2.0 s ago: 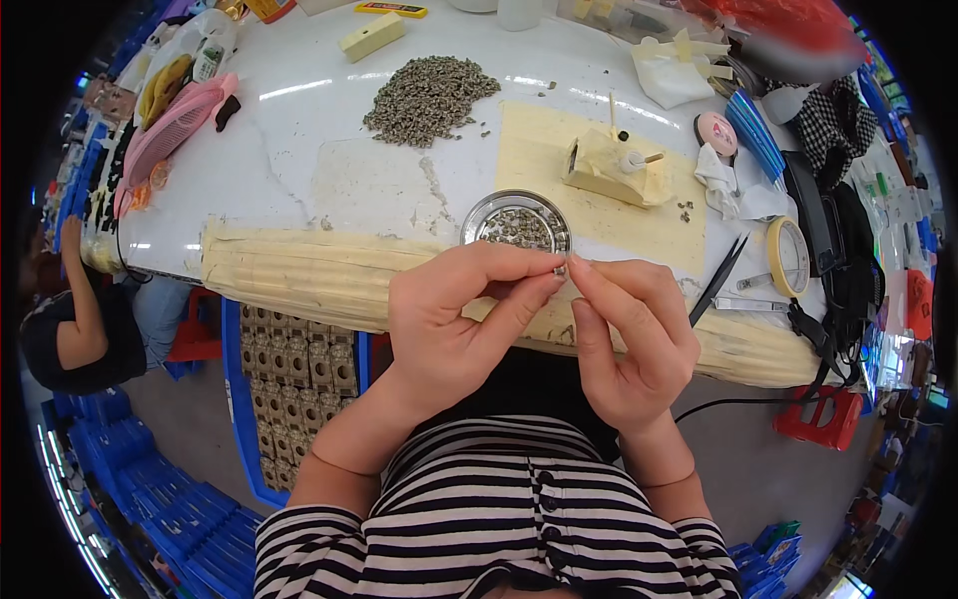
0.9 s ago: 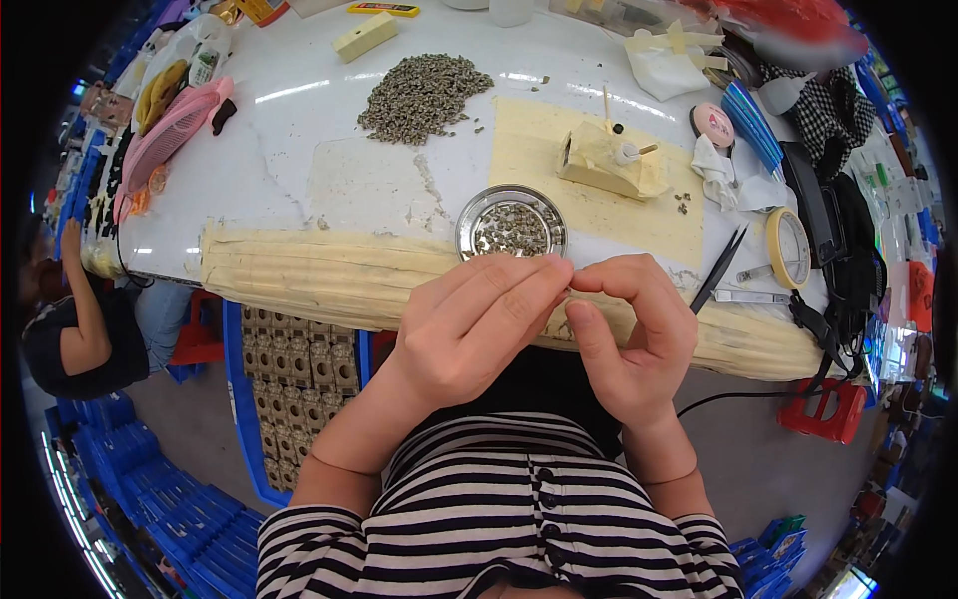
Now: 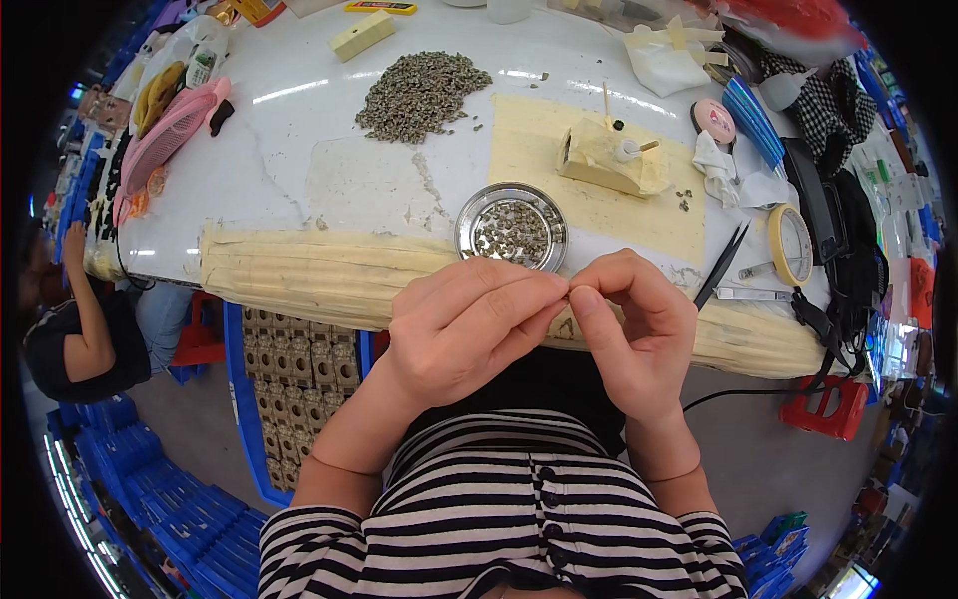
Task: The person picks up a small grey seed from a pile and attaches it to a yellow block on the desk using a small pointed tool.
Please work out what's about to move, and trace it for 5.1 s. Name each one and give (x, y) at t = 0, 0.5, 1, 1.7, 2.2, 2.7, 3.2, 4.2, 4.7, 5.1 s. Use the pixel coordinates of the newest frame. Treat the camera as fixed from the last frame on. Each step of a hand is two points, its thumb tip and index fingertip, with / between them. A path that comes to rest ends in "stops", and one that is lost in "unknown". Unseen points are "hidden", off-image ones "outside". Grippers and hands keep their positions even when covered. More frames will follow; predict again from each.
small grey seed-like piece: hidden (568, 304) (559, 280) (534, 269) hidden hidden hidden hidden hidden hidden
left hand: (548, 298)/(557, 280) (547, 303)/(555, 286) (543, 287)/(547, 268) (520, 273)/(520, 256) (433, 195)/(433, 185) (436, 204)/(436, 195) (459, 231)/(468, 217) (421, 155)/(418, 145) (436, 139)/(428, 129) (412, 142)/(407, 131)
right hand: (568, 297)/(577, 294) (572, 301)/(571, 297) (568, 300)/(574, 274) (579, 303)/(577, 270) (589, 280)/(593, 263) (581, 283)/(583, 266) (579, 282)/(584, 268) (577, 275)/(581, 264) (569, 284)/(572, 274) (574, 284)/(578, 271)

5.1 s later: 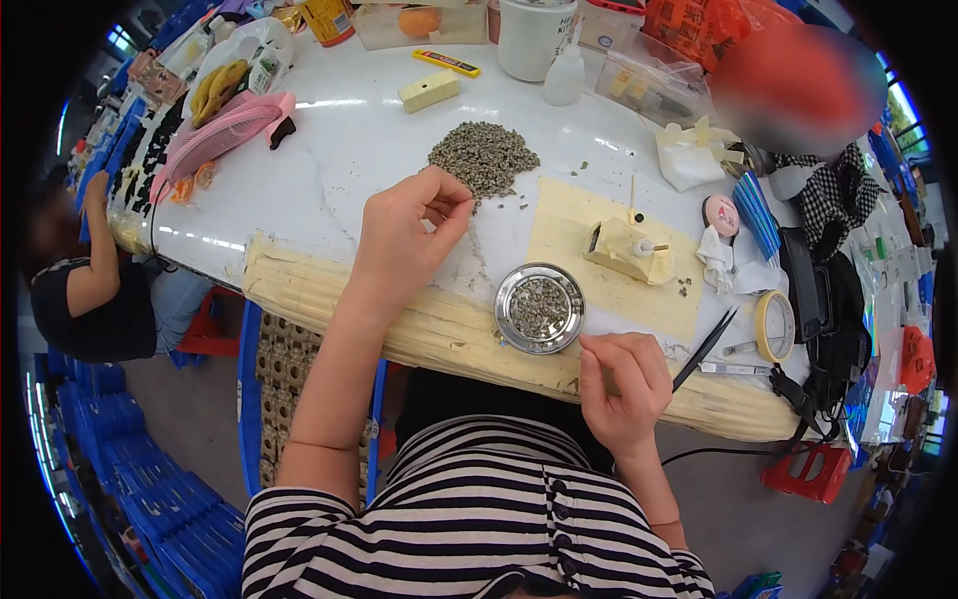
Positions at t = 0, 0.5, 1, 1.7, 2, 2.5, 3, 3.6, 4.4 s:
small grey seed-like piece: hidden (475, 219) hidden hidden hidden hidden (515, 286) hidden hidden
left hand: (466, 207)/(464, 195) (463, 227)/(468, 211) (440, 221)/(453, 201) (442, 220)/(444, 206) (443, 219)/(443, 203) (445, 234)/(445, 220) (501, 291)/(505, 275) (517, 296)/(524, 268) (517, 354)/(524, 309)
right hand: (584, 349)/(589, 339) (559, 346)/(562, 330) (540, 231)/(533, 220) (511, 213)/(511, 206) (531, 217)/(524, 208) (638, 353)/(643, 348) (660, 337)/(666, 333) (629, 320)/(637, 310) (539, 367)/(537, 344)

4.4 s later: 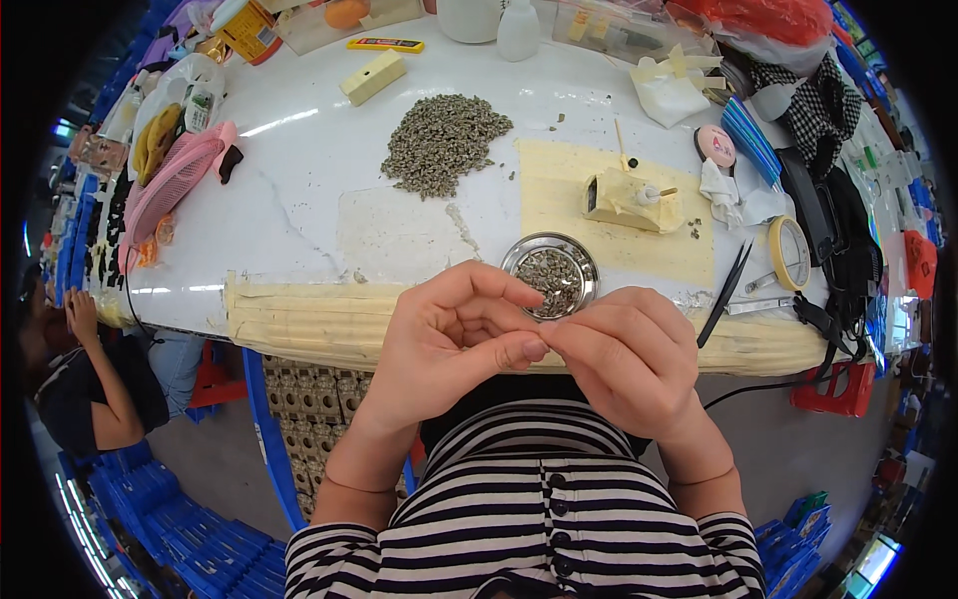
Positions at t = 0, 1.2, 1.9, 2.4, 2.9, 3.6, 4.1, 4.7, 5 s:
small grey seed-like piece: hidden (498, 286) (539, 340) (541, 332) (547, 326) (484, 260) (485, 258) stops
left hand: (536, 342)/(532, 290) (491, 296)/(494, 277) (523, 345)/(529, 344) (528, 343)/(536, 330) (530, 336)/(536, 321) (474, 272)/(471, 257) unknown
right hand: (561, 351)/(556, 328) (544, 334)/(504, 279) (557, 352)/(551, 329) (559, 345)/(556, 325) (566, 342)/(566, 324) (714, 253)/(720, 248) (705, 234)/(710, 233) (705, 242)/(712, 241) (703, 250)/(709, 248)

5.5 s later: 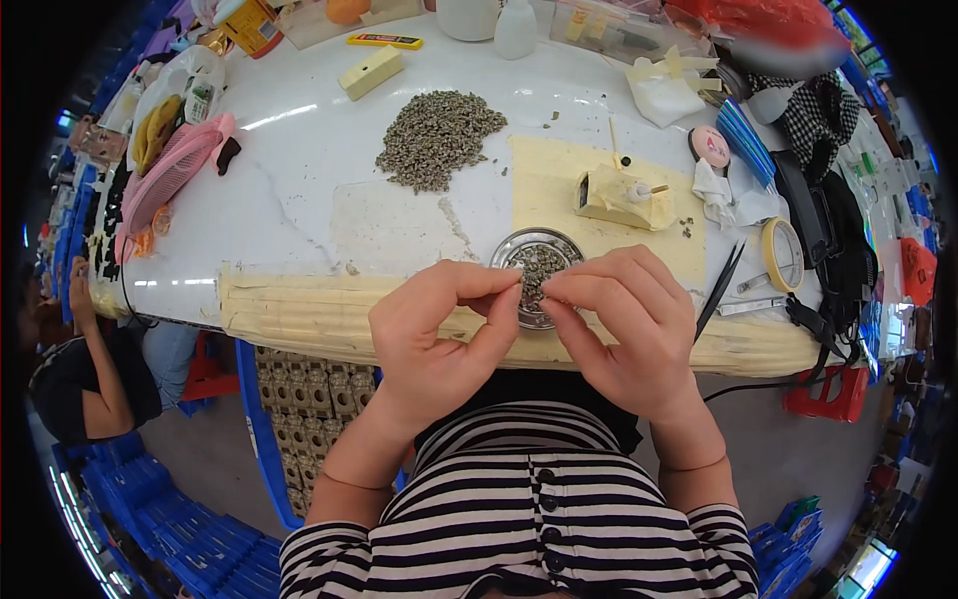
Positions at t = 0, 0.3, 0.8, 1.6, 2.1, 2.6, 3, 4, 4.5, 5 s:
small grey seed-like piece: (521, 280) hidden hidden (576, 278) (575, 286) (575, 279) (571, 276) (561, 269) (559, 274) (558, 266)
left hand: (510, 291)/(509, 274) (525, 290)/(539, 274) (554, 263)/(576, 241) (552, 282)/(564, 260) (555, 291)/(566, 273) (553, 284)/(565, 266) (549, 273)/(558, 257) (548, 282)/(556, 271) (541, 284)/(553, 269) (538, 276)/(550, 258)
right hand: (552, 299)/(560, 284) (560, 290)/(562, 278) (589, 263)/(594, 251) (576, 283)/(579, 257) (572, 285)/(578, 265) (577, 282)/(581, 260) (575, 279)/(575, 253) (581, 289)/(572, 257) (593, 280)/(594, 254) (623, 314)/(631, 305)

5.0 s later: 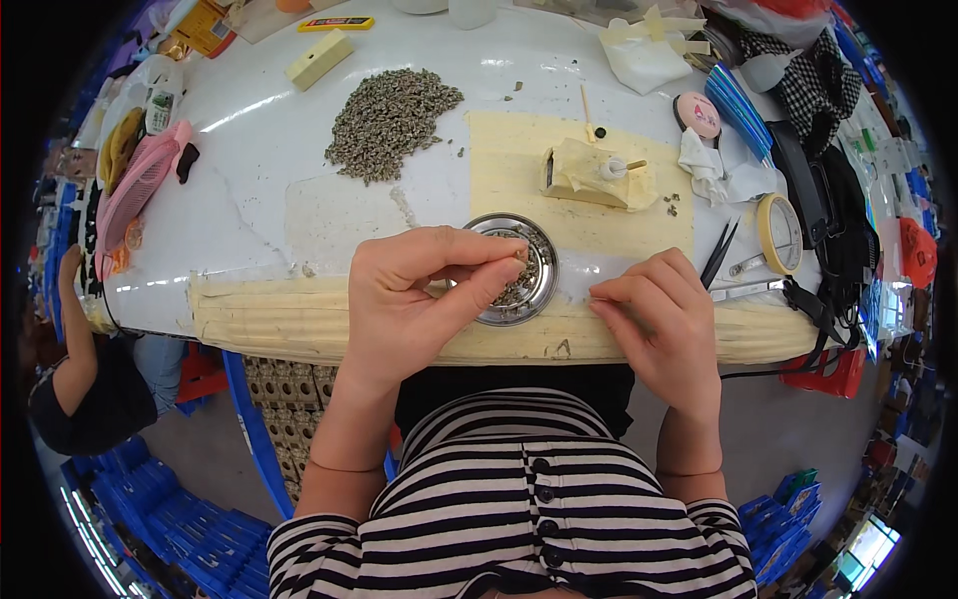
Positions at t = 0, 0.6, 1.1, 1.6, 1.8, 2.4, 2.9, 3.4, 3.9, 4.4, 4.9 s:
small grey seed-like piece: (522, 256) (523, 256) (523, 255) (416, 201) (395, 195) (383, 192) (426, 210) (474, 231) (523, 254) (537, 240) (548, 254)
left hand: (500, 268)/(513, 248) (509, 271)/(516, 244) (508, 268)/(515, 244) (415, 217)/(412, 189) (395, 215)/(392, 188) (383, 212)/(379, 191) (389, 244)/(388, 229) (468, 267)/(492, 259) (511, 269)/(511, 239) (516, 254)/(520, 227) (529, 271)/(528, 242)
right hand: (602, 303)/(610, 294) (610, 274)/(612, 261) (613, 276)/(610, 259) (637, 274)/(634, 260) (611, 270)/(609, 255) (478, 148)/(471, 143) (464, 148)/(458, 144) (519, 283)/(492, 258) (542, 251)/(543, 240) (554, 256)/(548, 234) (560, 259)/(552, 250)

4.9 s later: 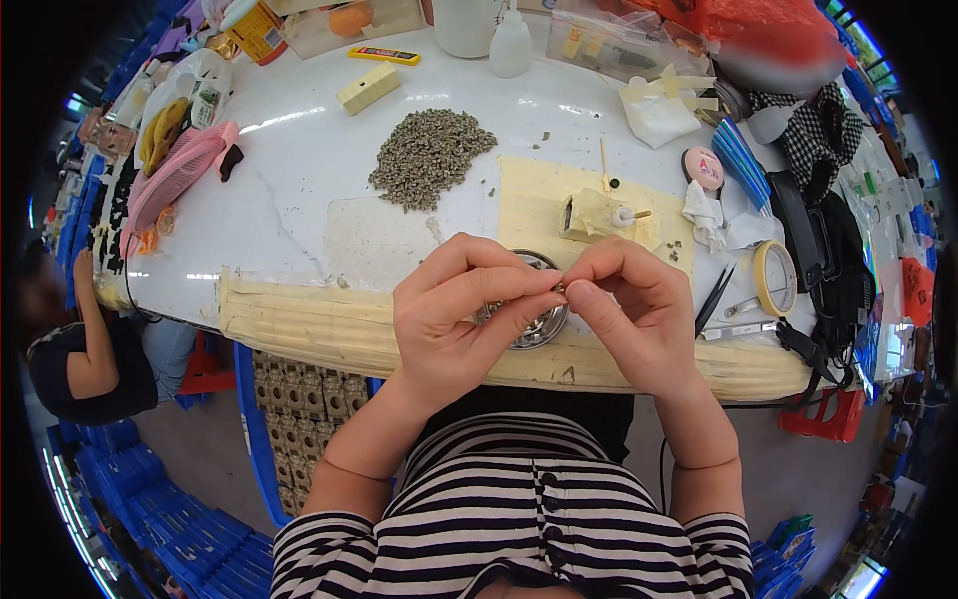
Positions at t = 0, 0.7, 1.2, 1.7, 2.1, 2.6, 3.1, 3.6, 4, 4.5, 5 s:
small wooden pointed stick: (642, 214) (642, 214) (642, 214) (642, 214) (642, 214) (642, 214) (642, 214) (642, 214) (643, 214) (646, 275) (594, 283)
small grey seed-like piece: (561, 288) (553, 283) (558, 285) (558, 287) (561, 287) (566, 299) (566, 300) (562, 284) (544, 275) (547, 283) (553, 285)
right hand: (571, 293)/(565, 285) (564, 291)/(564, 275) (568, 290)/(573, 279) (568, 292)/(572, 280) (569, 295)/(577, 285) (572, 304)/(561, 292) (574, 304)/(557, 297) (615, 269)/(608, 260) (645, 218)/(653, 209) (648, 265)/(660, 255) (622, 291)/(622, 266)

